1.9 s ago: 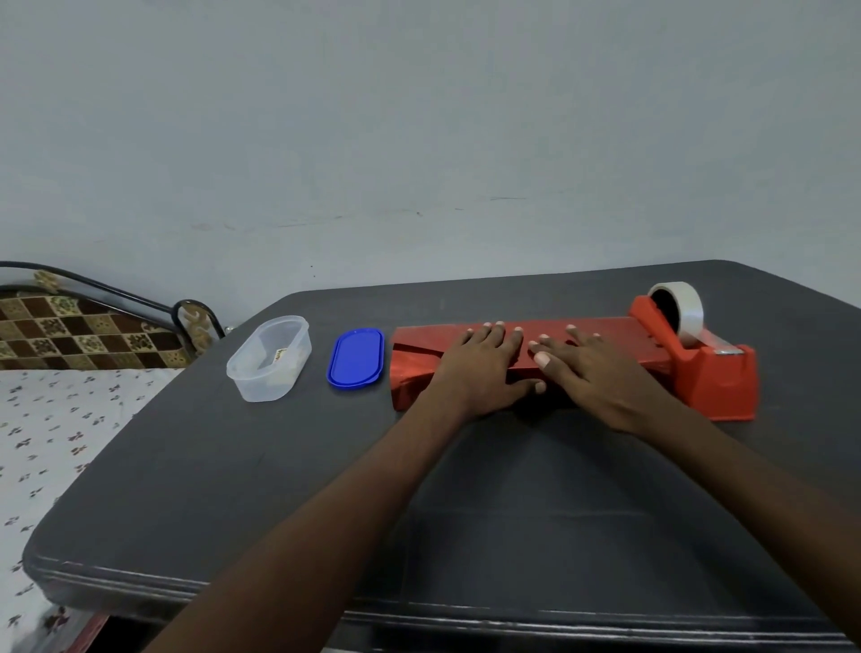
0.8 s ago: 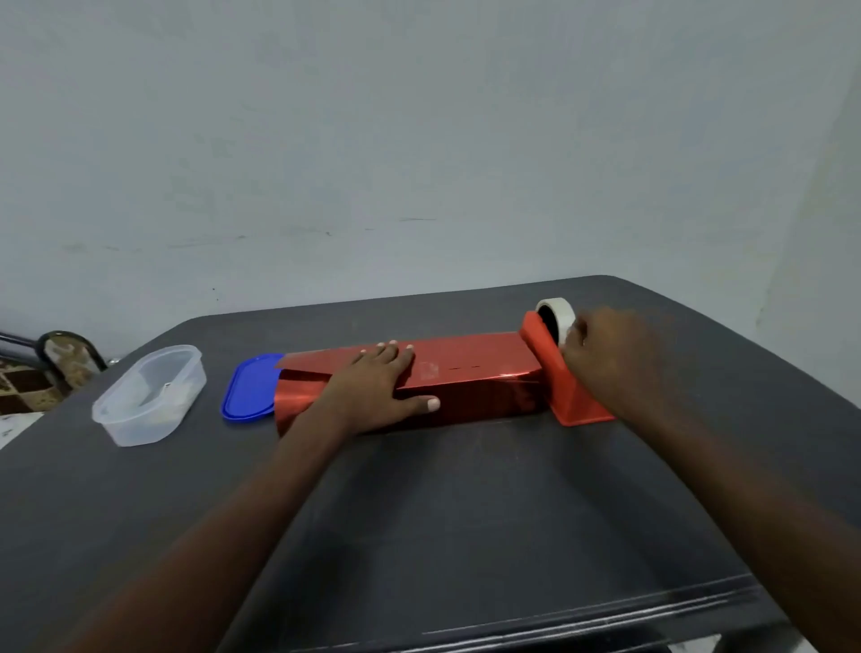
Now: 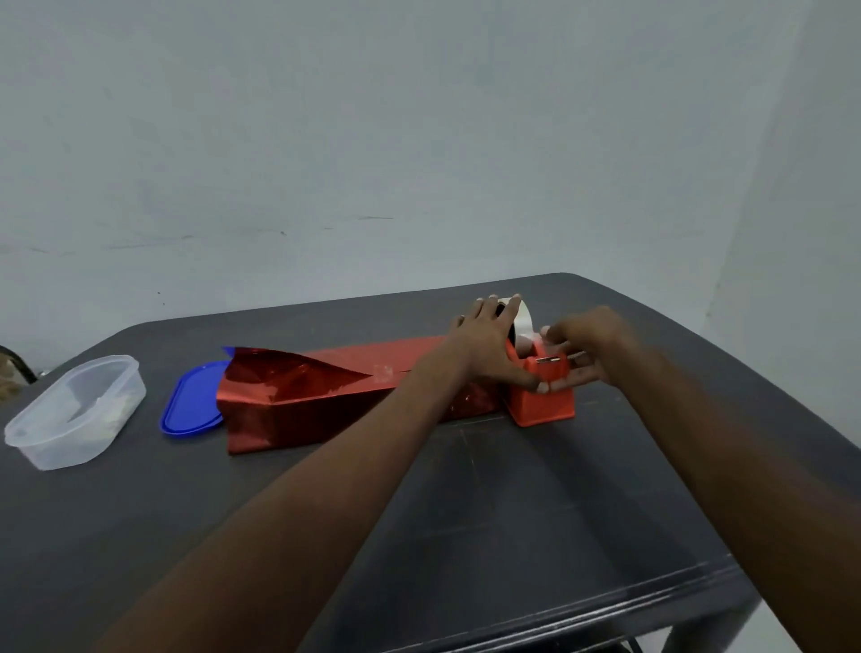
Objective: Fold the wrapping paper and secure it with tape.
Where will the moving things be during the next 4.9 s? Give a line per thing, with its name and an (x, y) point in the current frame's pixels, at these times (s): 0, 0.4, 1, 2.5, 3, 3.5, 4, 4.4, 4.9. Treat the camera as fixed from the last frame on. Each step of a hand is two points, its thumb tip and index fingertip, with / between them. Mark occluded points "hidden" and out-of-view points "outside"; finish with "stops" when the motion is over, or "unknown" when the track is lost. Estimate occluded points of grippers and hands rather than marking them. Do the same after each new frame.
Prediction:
strip of clear tape: hidden (560, 371) (557, 395) (415, 373) stops
left hand: (541, 386)/(515, 292) (538, 393)/(513, 297) (533, 394)/(507, 299) (406, 409)/(391, 349) stops
right hand: (546, 347)/(547, 347) (565, 373)/(564, 377) (567, 393)/(562, 407) (406, 368)/(439, 364) (459, 355)/(479, 338) (425, 394)/(425, 361) (406, 399)/(401, 369) (398, 377)/(401, 361) (429, 388)/(441, 368)

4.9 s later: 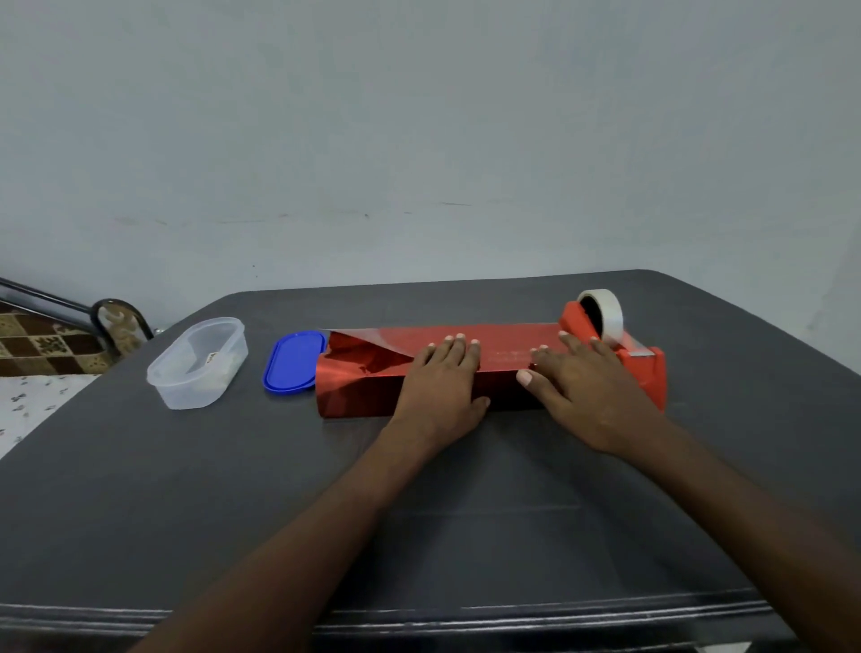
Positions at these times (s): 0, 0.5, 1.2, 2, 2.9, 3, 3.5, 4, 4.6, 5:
strip of clear tape: hidden hidden (647, 328) (641, 378) (447, 326) (435, 334) (418, 345) (407, 357) (421, 358) (421, 358)
left hand: (490, 390)/(477, 330) (600, 362)/(571, 301) (628, 385)/(603, 289) (628, 386)/(600, 295) (453, 387)/(430, 328) (444, 387)/(421, 329) (405, 391)/(386, 331) stops
right hand: (522, 369)/(528, 352) (655, 338)/(667, 357) (655, 334)/(654, 333) (646, 394)/(639, 405) (458, 324)/(463, 336) (443, 335)/(451, 347) (427, 343)/(448, 355) (405, 357)/(440, 351) (448, 343)/(453, 323) (446, 397)/(438, 343)

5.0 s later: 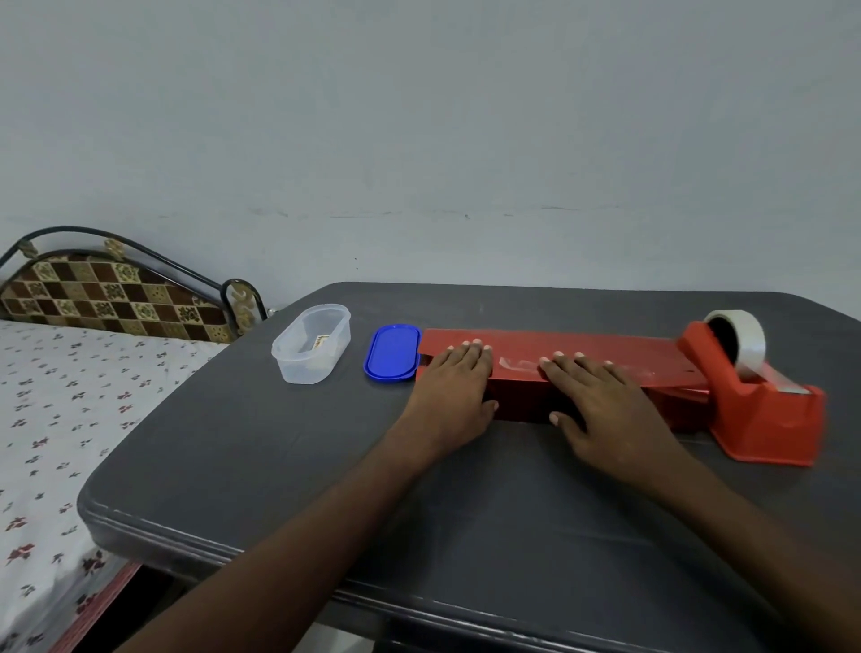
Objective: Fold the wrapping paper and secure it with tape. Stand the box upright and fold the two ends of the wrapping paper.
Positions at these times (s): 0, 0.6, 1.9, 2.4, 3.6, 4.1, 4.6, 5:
box wrapped in red foil paper: (556, 376) (557, 376) (552, 376) (538, 392) (567, 320) (577, 317) stops
strip of clear tape: (636, 370) (636, 370) (636, 370) (582, 319) hidden hidden hidden hidden
left hand: (500, 393)/(492, 335) (508, 396)/(514, 346) (569, 343)/(550, 329) (537, 347)/(521, 353) (550, 334)/(543, 286) (658, 253)/(630, 225) (682, 172)/(636, 181) (579, 174)/(597, 171)
right hand: (548, 409)/(544, 351) (555, 416)/(549, 353) (593, 402)/(598, 422) (583, 352)/(598, 371) (611, 307)/(606, 267) (618, 307)/(610, 268) (621, 308)/(611, 267) (625, 309)/(613, 266)

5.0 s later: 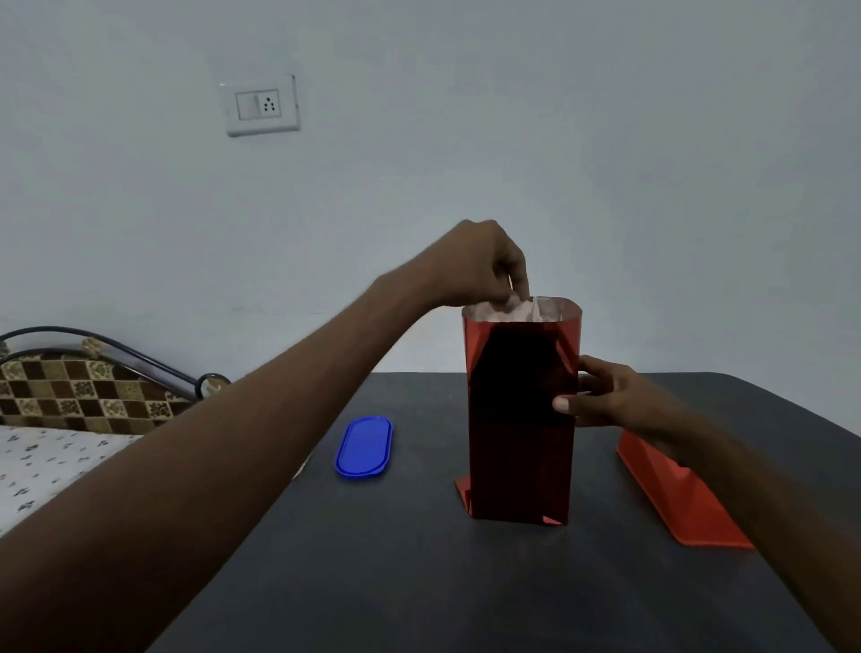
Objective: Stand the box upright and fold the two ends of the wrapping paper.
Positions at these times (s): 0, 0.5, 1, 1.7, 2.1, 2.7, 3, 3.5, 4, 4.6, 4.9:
left hand: (502, 300)/(516, 297) (470, 354)/(466, 354) (477, 352)/(479, 353) (490, 356)/(496, 344) (490, 355)/(498, 344) (512, 360)/(508, 347) (513, 363)/(513, 345) stops
right hand: (555, 406)/(547, 366) (552, 407)/(543, 365) (533, 362)/(581, 261) (532, 390)/(525, 369) (533, 401)/(527, 381) (538, 420)/(531, 389) (540, 418)/(529, 390) (588, 383)/(581, 370) (703, 455)/(722, 461) (712, 467)/(720, 465) (723, 458)/(726, 468)

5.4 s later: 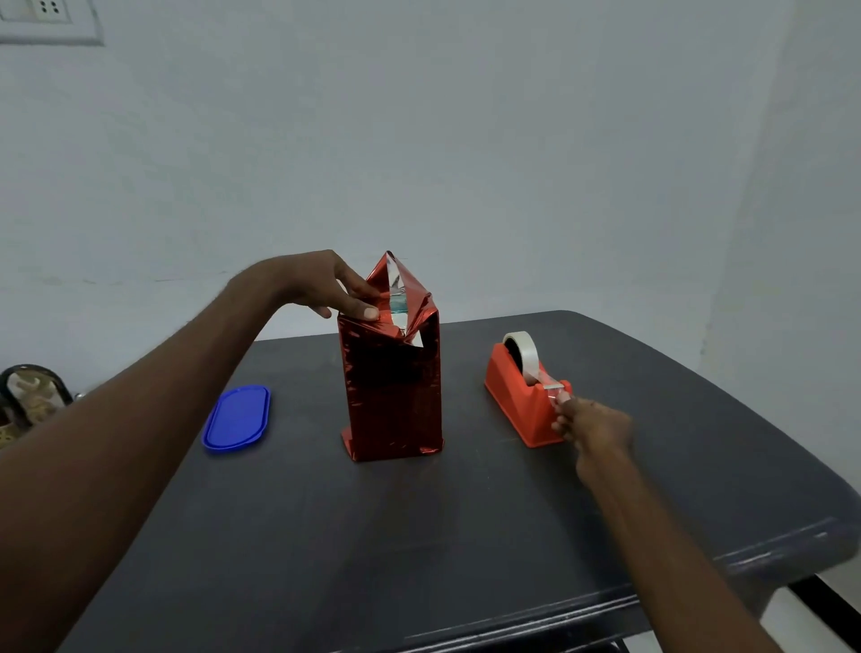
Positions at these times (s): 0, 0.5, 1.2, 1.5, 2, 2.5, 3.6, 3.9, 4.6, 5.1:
box wrapped in red foil paper: (391, 372) (394, 374) (391, 371) (392, 371) (392, 372) (393, 373) (397, 371) (410, 372) (419, 374) (412, 379)
strip of clear tape: (558, 397) (536, 379) (369, 287) (383, 297) hidden hidden hidden hidden hidden hidden
left hand: (373, 313)/(381, 295) (375, 313)/(383, 295) (375, 311)/(378, 301) (374, 312)/(380, 296) (370, 311)/(378, 297) (369, 310)/(377, 296) (372, 308)/(381, 293) (389, 309)/(394, 293) (423, 307)/(394, 320) (341, 271)/(380, 271)
right hand: (556, 395)/(559, 403) (531, 387)/(533, 387) (374, 285)/(375, 286) (382, 295)/(387, 286) (379, 286)/(406, 269) (378, 305)/(400, 310) (392, 300)/(414, 300) (402, 299)/(427, 300) (451, 217)/(446, 225) (380, 332)/(409, 299)

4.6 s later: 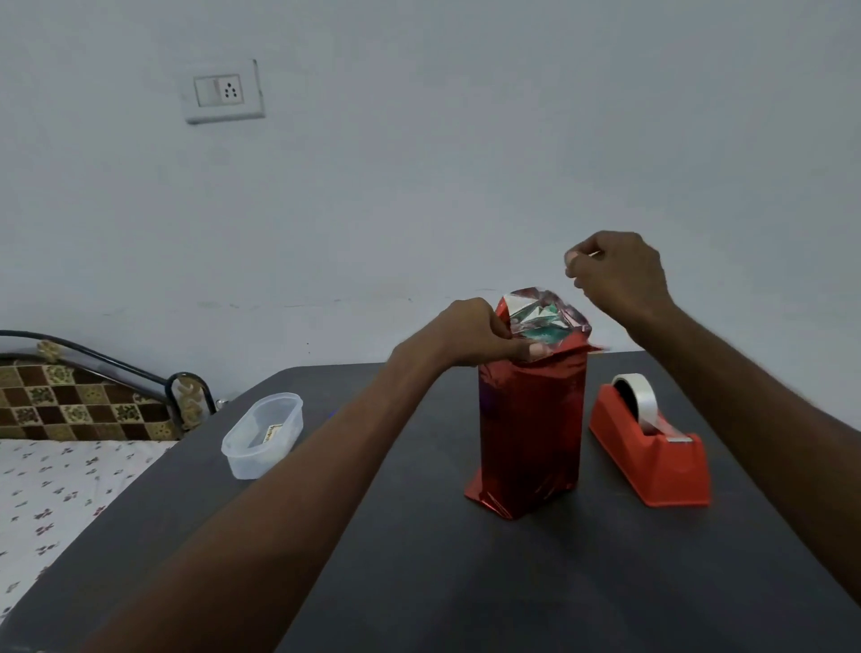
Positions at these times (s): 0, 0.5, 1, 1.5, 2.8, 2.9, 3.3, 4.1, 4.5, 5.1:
left hand: (540, 345)/(506, 356) (460, 308)/(496, 308) (499, 331)/(504, 311) (514, 324)/(507, 297) (521, 305)/(514, 297) (508, 299)/(511, 293) (515, 300)/(497, 291) (462, 332)/(462, 332) (482, 335)/(482, 334) (491, 338)/(498, 332)
right hand: (573, 255)/(566, 263) (495, 369)/(523, 337) (563, 366)/(547, 338) (563, 357)/(547, 339) (550, 360)/(539, 328) (551, 359)/(540, 328) (552, 359)/(540, 329) (552, 359)/(541, 344) (553, 360)/(544, 343) (542, 364)/(540, 344)

